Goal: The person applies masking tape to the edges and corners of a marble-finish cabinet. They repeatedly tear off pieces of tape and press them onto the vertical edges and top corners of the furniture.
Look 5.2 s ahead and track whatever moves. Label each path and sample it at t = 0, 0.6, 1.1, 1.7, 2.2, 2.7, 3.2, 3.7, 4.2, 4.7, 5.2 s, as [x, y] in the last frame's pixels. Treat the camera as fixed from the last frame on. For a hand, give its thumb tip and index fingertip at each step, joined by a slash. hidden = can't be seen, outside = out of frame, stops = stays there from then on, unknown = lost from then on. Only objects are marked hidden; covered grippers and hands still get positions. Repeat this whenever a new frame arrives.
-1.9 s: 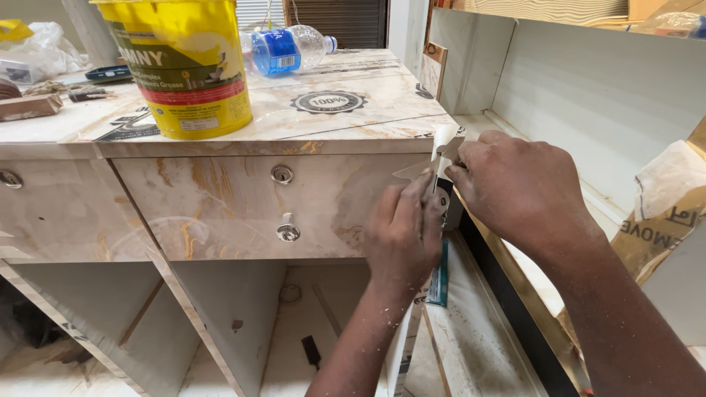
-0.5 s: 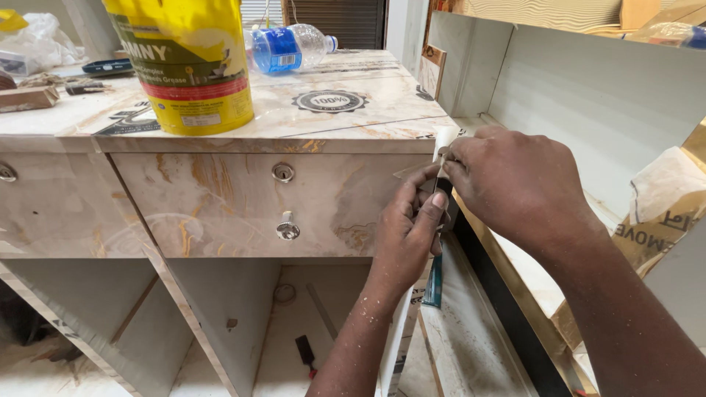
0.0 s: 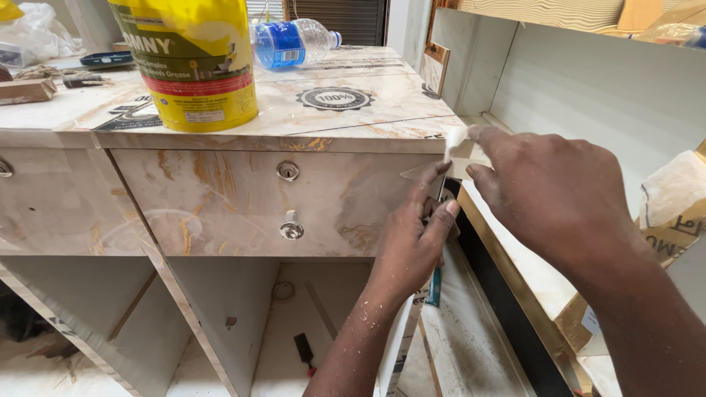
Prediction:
roll of masking tape: hidden [505, 163] hidden hidden hidden hidden hidden [504, 119] [492, 115] [489, 125] [494, 123]
left hand: [453, 205]/[443, 162] [453, 208]/[442, 165] [462, 213]/[443, 164] [454, 215]/[437, 169] [474, 186]/[431, 123] [470, 181]/[439, 129] [470, 182]/[440, 128] [469, 186]/[460, 137] [478, 186]/[471, 138] [472, 181]/[512, 144] [470, 193]/[476, 148]
right hand: [479, 177]/[491, 144] [488, 176]/[499, 144] [497, 161]/[504, 141] [496, 154]/[501, 141] [494, 154]/[502, 141] [492, 153]/[498, 143] [494, 153]/[500, 142] [485, 145]/[488, 130] [476, 133]/[478, 124] [476, 123]/[476, 113] [467, 124]/[478, 114]

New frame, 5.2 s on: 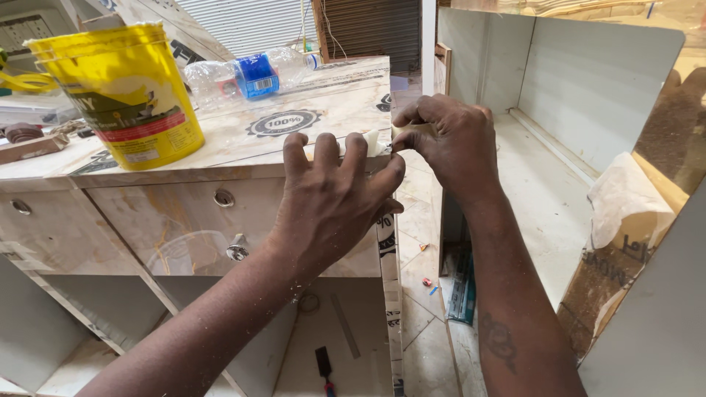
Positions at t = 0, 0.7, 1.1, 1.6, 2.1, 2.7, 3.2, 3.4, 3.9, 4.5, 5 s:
roll of masking tape: [421, 130] hidden hidden [405, 120] hidden hidden hidden hidden hidden [423, 151] [407, 114]
left hand: [397, 209]/[391, 161] [395, 210]/[398, 156] [394, 212]/[385, 164] [395, 215]/[385, 166] [394, 213]/[376, 167] [389, 214]/[368, 172] [385, 215]/[373, 159] [390, 214]/[389, 140] [366, 217]/[386, 141] [365, 211]/[384, 137] [362, 209]/[380, 134]
right hand: [391, 136]/[402, 123] [397, 137]/[400, 131] [395, 123]/[393, 117] [394, 127]/[398, 109] [390, 128]/[395, 120] [386, 115]/[383, 110] [386, 121]/[378, 109] [384, 121]/[380, 112] [384, 120]/[372, 110] [388, 121]/[385, 118] [420, 96]/[439, 75]

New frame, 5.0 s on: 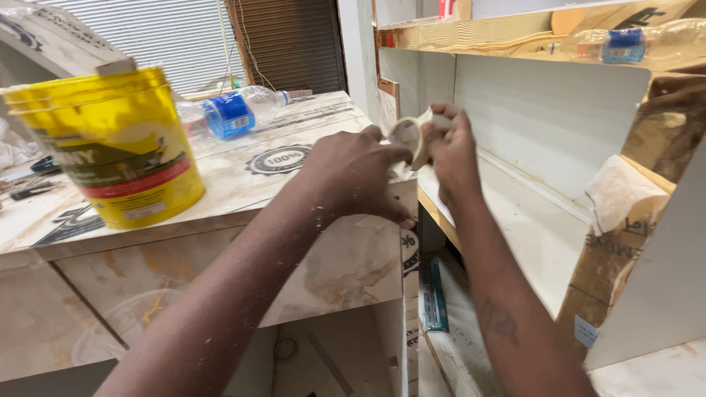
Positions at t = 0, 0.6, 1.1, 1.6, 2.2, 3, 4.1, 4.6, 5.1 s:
roll of masking tape: [408, 141] [425, 157] [415, 158] [417, 174] [417, 149] [457, 210] [460, 239] [451, 228] [452, 229]
left hand: [406, 231]/[405, 160] [410, 224]/[409, 155] [429, 235]/[419, 128] [412, 242]/[405, 123] [397, 242]/[388, 150] [399, 231]/[369, 151] [400, 229]/[375, 160] [395, 217]/[379, 159] [398, 223]/[377, 168]
right hand: [421, 124]/[433, 106] [419, 174]/[423, 132] [412, 153]/[406, 127] [429, 138]/[415, 129] [413, 133]/[415, 129] [419, 214]/[474, 174] [420, 242]/[476, 200] [414, 234]/[469, 193] [415, 236]/[469, 195]

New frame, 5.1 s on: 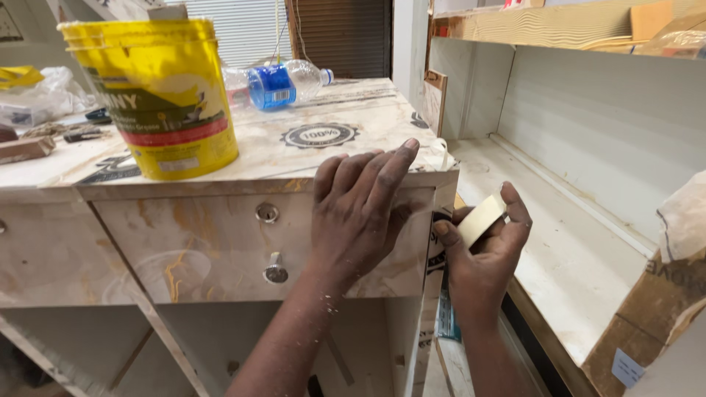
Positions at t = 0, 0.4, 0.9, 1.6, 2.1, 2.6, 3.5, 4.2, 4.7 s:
roll of masking tape: [480, 222] [516, 263] [465, 327] [488, 225] [494, 210] [495, 210] [502, 215] [482, 216] [479, 219]
left hand: [424, 205]/[409, 141] [425, 235]/[417, 150] [455, 341]/[437, 293] [419, 255]/[404, 237] [414, 244]/[398, 230] [414, 236]/[400, 227] [423, 233]/[407, 219] [416, 236]/[399, 225] [417, 234]/[403, 230]
right hand: [440, 223]/[505, 188] [499, 260]/[524, 234] [449, 359]/[442, 310] [473, 255]/[476, 231] [468, 225]/[471, 208] [462, 232]/[468, 220] [473, 229]/[475, 220] [463, 229]/[472, 219] [459, 226]/[471, 222]

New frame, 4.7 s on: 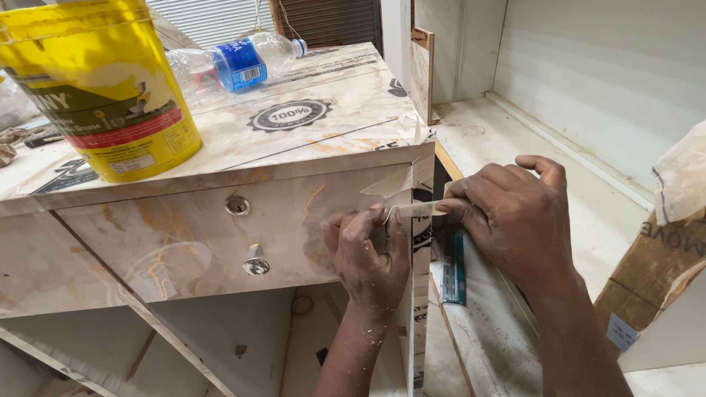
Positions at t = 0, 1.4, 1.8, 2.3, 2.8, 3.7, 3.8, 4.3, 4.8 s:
roll of masking tape: [461, 193] hidden hidden hidden hidden hidden hidden hidden [447, 211]
left hand: [396, 214]/[377, 212] [402, 215]/[379, 186] [405, 209]/[367, 180] [399, 204]/[352, 178] [434, 233]/[447, 213] [453, 255]/[448, 210] [461, 252]/[433, 214] [462, 241]/[427, 182] [459, 244]/[419, 194]
right hand: [439, 203]/[453, 196] [432, 195]/[442, 181] [434, 195]/[440, 181] [441, 192]/[443, 181] [445, 190]/[447, 184] [449, 179]/[451, 161] [447, 176]/[452, 167] [446, 187]/[442, 176] [437, 168]/[434, 180]

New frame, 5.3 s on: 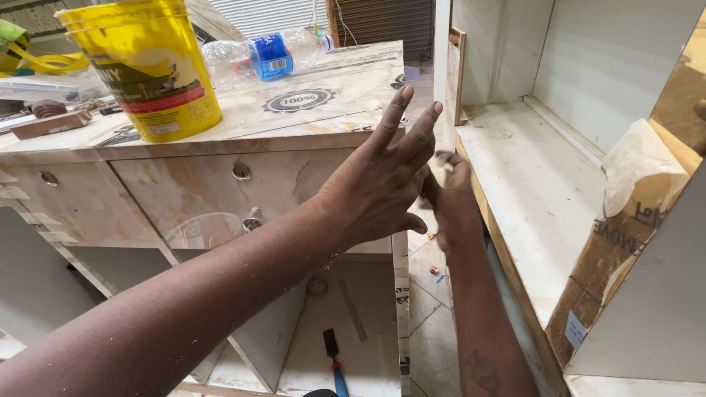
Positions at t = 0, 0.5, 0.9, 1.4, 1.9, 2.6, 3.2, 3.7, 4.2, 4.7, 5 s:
roll of masking tape: [437, 176] [422, 198] [426, 176] [417, 190] [419, 183] [420, 186] [421, 183] [420, 184] [420, 185] [451, 176] [410, 261]
left hand: [425, 231]/[402, 151] [416, 234]/[438, 145] [382, 199]/[347, 170] [392, 193]/[332, 148] [400, 184]/[392, 146] [392, 192]/[375, 148] [403, 177]/[393, 137] [398, 189]/[387, 147] [391, 176]/[383, 137] [344, 193]/[332, 189] [359, 266]/[357, 272]
right hand: [424, 163]/[440, 155] [409, 166]/[422, 152] [416, 162]/[428, 160] [413, 175]/[425, 161] [409, 179]/[423, 164] [411, 178]/[426, 166] [411, 177]/[425, 165] [412, 176]/[424, 164] [413, 175]/[425, 164] [438, 171]/[460, 156] [430, 267]/[428, 250]

